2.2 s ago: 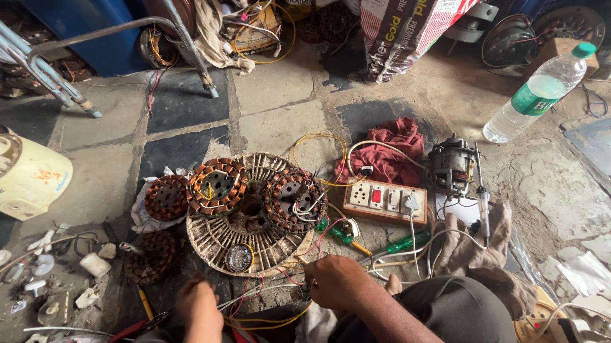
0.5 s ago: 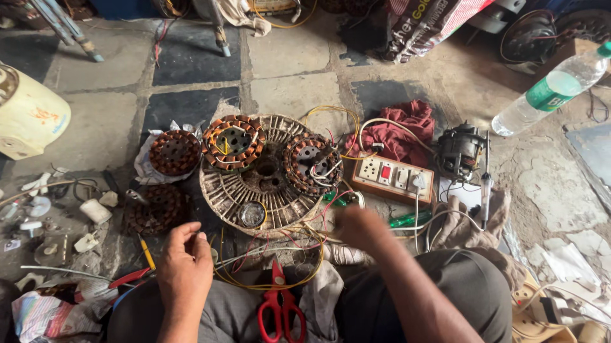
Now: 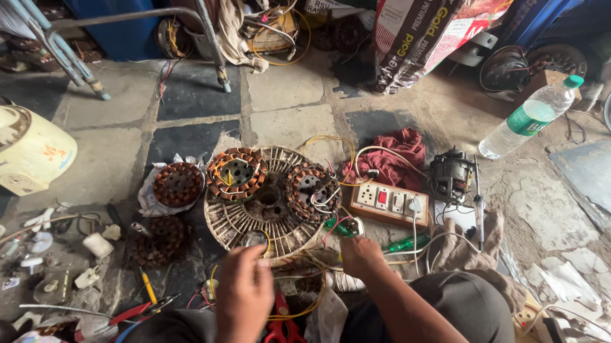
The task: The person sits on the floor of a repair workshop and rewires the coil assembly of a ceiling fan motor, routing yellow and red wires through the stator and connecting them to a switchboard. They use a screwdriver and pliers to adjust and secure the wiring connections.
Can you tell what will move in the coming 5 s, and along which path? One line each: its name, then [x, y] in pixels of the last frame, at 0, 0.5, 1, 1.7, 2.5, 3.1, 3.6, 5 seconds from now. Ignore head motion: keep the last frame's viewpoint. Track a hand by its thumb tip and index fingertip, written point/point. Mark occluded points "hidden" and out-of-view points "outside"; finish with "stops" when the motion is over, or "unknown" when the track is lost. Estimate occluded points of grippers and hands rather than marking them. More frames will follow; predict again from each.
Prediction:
yellow-handled screwdriver: hidden [393, 199] [382, 197] [373, 201] [355, 212] [387, 223] [374, 205] [372, 207]
left hand: [264, 258]/[259, 246] [333, 224]/[274, 178] [317, 229]/[278, 168] [321, 232]/[280, 167] [316, 220]/[319, 214] [332, 230]/[286, 174] [329, 232]/[290, 179] [330, 230]/[291, 180]
right hand: [345, 255]/[344, 250] [388, 208]/[386, 197] [370, 201]/[367, 207] [351, 205]/[348, 205] [357, 208]/[355, 214] [389, 210]/[376, 200] [355, 211]/[348, 209] [345, 211]/[345, 213]

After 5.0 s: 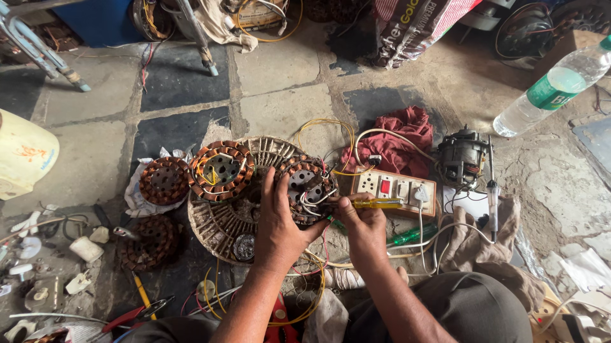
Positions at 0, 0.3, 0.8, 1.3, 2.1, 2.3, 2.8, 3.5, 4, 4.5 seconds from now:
yellow-handled screwdriver: [370, 203] [370, 202] [371, 205] [371, 204] [359, 224] [363, 224] [367, 245] stops
yellow test wires with black plug: [302, 317] [302, 317] [302, 317] [302, 317] [302, 317] [302, 317] [244, 306] [120, 283] [128, 277] [124, 277]
left hand: [329, 222]/[283, 172] [329, 221]/[284, 172] [329, 222]/[284, 172] [329, 221]/[283, 172] [310, 219]/[272, 175] [188, 249]/[166, 236] [225, 277]/[220, 273] [136, 276]/[136, 297] [144, 273]/[144, 317] [110, 287]/[129, 265]
right hand: [345, 201]/[345, 202] [343, 201]/[342, 202] [345, 200]/[345, 202] [346, 200]/[345, 200] [335, 225]/[342, 229] [338, 223]/[355, 220] [331, 229]/[338, 221] [364, 206]/[361, 192] [373, 162]/[353, 155] [376, 141]/[375, 133]

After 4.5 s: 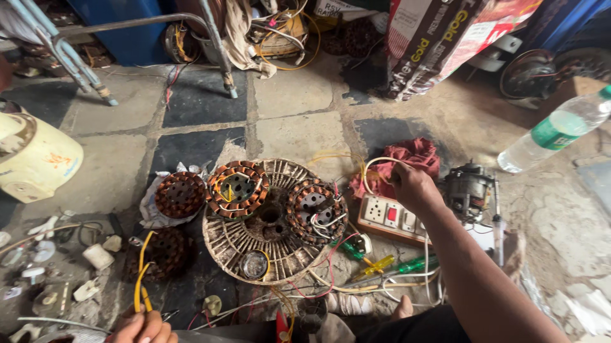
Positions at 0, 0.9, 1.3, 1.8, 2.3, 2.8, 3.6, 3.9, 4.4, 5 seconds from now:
yellow test wires with black plug: [139, 286] [136, 287] [281, 265] [227, 258] [310, 227] [316, 226] [316, 228] [316, 227] [316, 227] [311, 227]
left hand: [121, 296]/[143, 274] [138, 297]/[146, 295] [275, 301]/[276, 288] [220, 278]/[223, 265] [301, 231]/[297, 227] [304, 236]/[303, 229] [304, 238]/[302, 230] [304, 238]/[303, 230] [305, 238]/[303, 230] [298, 239]/[296, 233]
right hand: [385, 168]/[384, 161] [393, 192]/[396, 188] [285, 320]/[282, 315] [416, 251]/[407, 245] [389, 238]/[391, 235] [383, 241]/[386, 237] stops

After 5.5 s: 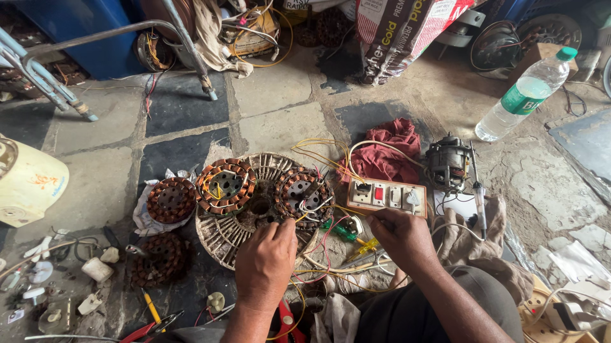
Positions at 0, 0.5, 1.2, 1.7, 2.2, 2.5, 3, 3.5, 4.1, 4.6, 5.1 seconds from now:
yellow test wires with black plug: [303, 217] [306, 217] [310, 216] [310, 216] [309, 217] [310, 217] [309, 217] [309, 217] [309, 217] [297, 247] [199, 264]
left hand: [293, 233]/[289, 220] [295, 231]/[293, 222] [300, 230]/[297, 220] [300, 232]/[297, 221] [299, 231]/[297, 220] [299, 232]/[297, 220] [299, 232]/[295, 220] [299, 233]/[296, 221] [298, 233]/[294, 222] [301, 261]/[304, 265] [210, 278]/[212, 273]
right hand: [371, 222]/[374, 218] [372, 221]/[373, 217] [372, 221]/[374, 218] [373, 220]/[374, 217] [372, 223]/[372, 219] [373, 222]/[374, 220] [372, 222]/[373, 220] [372, 222]/[373, 219] [372, 221]/[373, 218] [360, 256]/[356, 260] [353, 237]/[351, 214]

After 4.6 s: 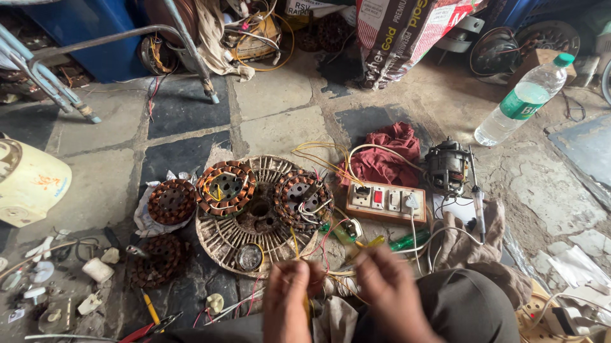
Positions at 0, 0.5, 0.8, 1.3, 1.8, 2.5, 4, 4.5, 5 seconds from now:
yellow-handled screwdriver: [369, 245] [369, 245] [369, 245] [369, 245] [369, 245] [369, 245] [370, 235] [369, 222] [369, 216]
yellow test wires with black plug: [296, 250] [199, 265] [148, 282] [160, 279] [162, 280] [158, 281] [321, 141] stops
left hand: [300, 264]/[303, 267] [209, 279]/[211, 275] [154, 271]/[157, 288] [166, 271]/[168, 286] [167, 275]/[171, 279] [159, 281]/[162, 268] [320, 233]/[267, 192] [326, 232]/[269, 194] [329, 232]/[270, 194]
right hand: [358, 259]/[355, 263] [352, 239]/[350, 217] [365, 193]/[364, 165] [355, 192]/[356, 182] [356, 193]/[359, 183] [365, 184]/[376, 178] [348, 213]/[343, 216] stops

